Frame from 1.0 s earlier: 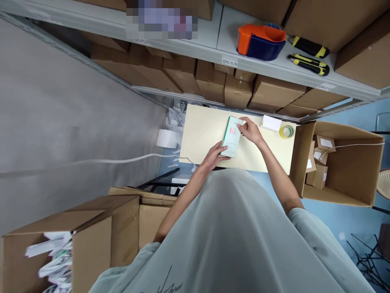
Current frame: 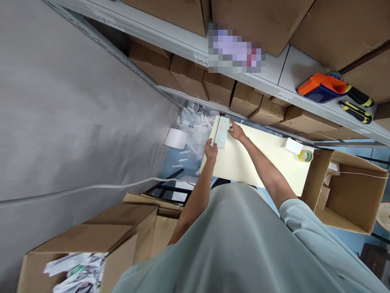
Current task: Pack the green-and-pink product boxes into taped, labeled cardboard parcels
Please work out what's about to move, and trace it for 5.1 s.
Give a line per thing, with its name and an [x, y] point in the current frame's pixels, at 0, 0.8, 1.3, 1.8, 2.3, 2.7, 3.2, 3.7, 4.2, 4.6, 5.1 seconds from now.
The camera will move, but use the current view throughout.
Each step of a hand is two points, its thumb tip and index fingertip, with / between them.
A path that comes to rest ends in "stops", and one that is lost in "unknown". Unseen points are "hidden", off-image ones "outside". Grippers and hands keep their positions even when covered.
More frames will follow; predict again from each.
small brown cardboard carton: hidden hidden outside outside outside outside outside [214, 292] [266, 173] [263, 162] [268, 170]
left hand: [219, 141]/[216, 137] [213, 187]/[211, 178] outside outside outside outside unknown
right hand: [224, 132]/[227, 122] [251, 167]/[247, 160] [218, 254]/[213, 239] outside outside outside unknown

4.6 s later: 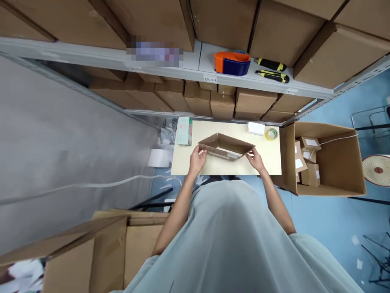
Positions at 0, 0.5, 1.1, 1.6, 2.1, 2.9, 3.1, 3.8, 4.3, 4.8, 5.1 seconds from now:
small brown cardboard carton: [227, 147] [229, 151] [231, 150] [233, 149] [232, 152] [234, 148] [232, 149] [233, 142] [230, 142] [230, 145] [230, 148]
left hand: [205, 151]/[205, 146] [206, 148]/[206, 149] [212, 152]/[212, 148] [227, 157]/[222, 148] [221, 155]/[209, 139] [220, 150]/[220, 146] [217, 149]/[218, 145] [217, 144]/[218, 140] [215, 142]/[216, 137] [216, 147]/[215, 140] [215, 150]/[215, 143]
right hand: [247, 153]/[247, 148] [246, 156]/[245, 157] [245, 146]/[248, 145] [246, 146]/[244, 146] [246, 155]/[248, 147] [249, 150]/[247, 147] [246, 150]/[244, 146] [247, 146]/[246, 141] [245, 144]/[243, 139] [246, 148]/[243, 142] [245, 151]/[243, 146]

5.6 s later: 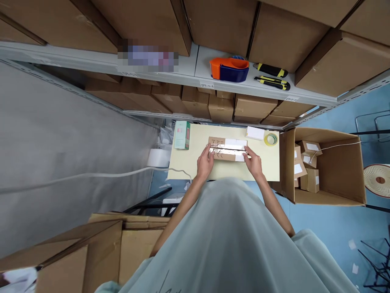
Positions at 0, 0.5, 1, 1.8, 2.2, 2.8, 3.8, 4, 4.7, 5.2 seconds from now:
orange-and-blue tape dispenser: [230, 69] [230, 69] [230, 69] [230, 69] [230, 69] [228, 70] [233, 144] [234, 146] [237, 156] [238, 160]
left hand: [212, 152]/[211, 143] [213, 151]/[211, 143] [211, 153]/[210, 145] [214, 155]/[213, 146] [223, 117]/[221, 107] [218, 79]/[208, 67] [210, 146]/[211, 139] [209, 148]/[214, 143] [215, 156]/[217, 155] [219, 157]/[221, 157]
right hand: [244, 153]/[242, 146] [243, 150]/[241, 145] [241, 159]/[240, 152] [241, 145]/[241, 139] [230, 81]/[232, 72] [222, 77]/[229, 71] [234, 154]/[237, 150] [235, 157]/[237, 151] [240, 164]/[241, 158] [240, 171]/[245, 167]

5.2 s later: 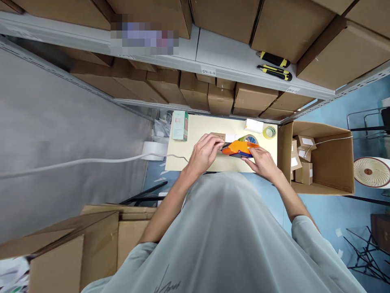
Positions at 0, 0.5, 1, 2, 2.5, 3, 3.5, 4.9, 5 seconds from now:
small brown cardboard carton: [224, 139] [224, 139] [224, 139] [224, 139] [226, 143] [229, 144] [233, 144] stops
orange-and-blue tape dispenser: [240, 148] [242, 150] [235, 143] [237, 143] [239, 143] [237, 143] [249, 146] [259, 149] [259, 149]
left hand: [222, 144]/[224, 145] [204, 143]/[204, 144] unknown
right hand: [242, 159]/[246, 156] [244, 155]/[246, 150] [230, 144]/[241, 146] [231, 145]/[240, 145] [233, 145]/[242, 145] [230, 145]/[242, 145] [244, 147]/[254, 148] [258, 151]/[265, 153] [259, 151]/[265, 153]

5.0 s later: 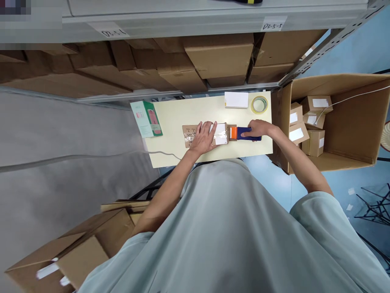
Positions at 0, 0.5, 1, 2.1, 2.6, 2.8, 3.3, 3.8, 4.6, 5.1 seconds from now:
small brown cardboard carton: [208, 135] [207, 135] [207, 135] [188, 143] [188, 143] [188, 143] [200, 139] stops
orange-and-blue tape dispenser: [245, 133] [248, 131] [238, 133] outside outside outside stops
left hand: [217, 143]/[216, 122] [218, 143]/[216, 122] [218, 142]/[216, 122] [107, 5]/outside [113, 8]/outside [153, 103]/[131, 74] [204, 150]/[202, 136] [191, 139]/[184, 130] [199, 137]/[190, 124] [191, 138]/[180, 126]
right hand: [241, 138]/[251, 139] [243, 137]/[254, 137] [234, 136]/[240, 132] [124, 22]/outside outside [179, 90]/[176, 63] [210, 149]/[209, 136] [216, 138]/[225, 126] [212, 135]/[220, 121] [217, 133]/[228, 122]

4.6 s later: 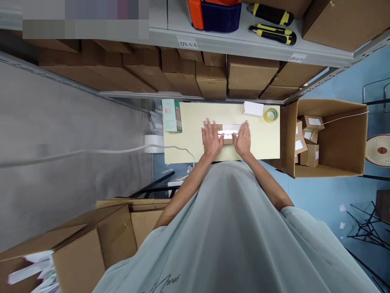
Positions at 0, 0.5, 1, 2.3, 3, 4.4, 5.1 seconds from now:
small brown cardboard carton: [226, 134] [225, 134] [223, 122] [224, 133] [223, 134] stops
left hand: [225, 133]/[216, 122] [216, 133]/[204, 124] [207, 127]/[205, 123] [199, 136]/[193, 129] [202, 133]/[205, 138] [185, 131]/[172, 123] [177, 129]/[157, 123]
right hand: [235, 132]/[240, 123] [238, 132]/[245, 125] [245, 127]/[243, 126] [248, 138]/[249, 133] [240, 130]/[241, 127] [220, 114]/[219, 113] [171, 106]/[170, 102]

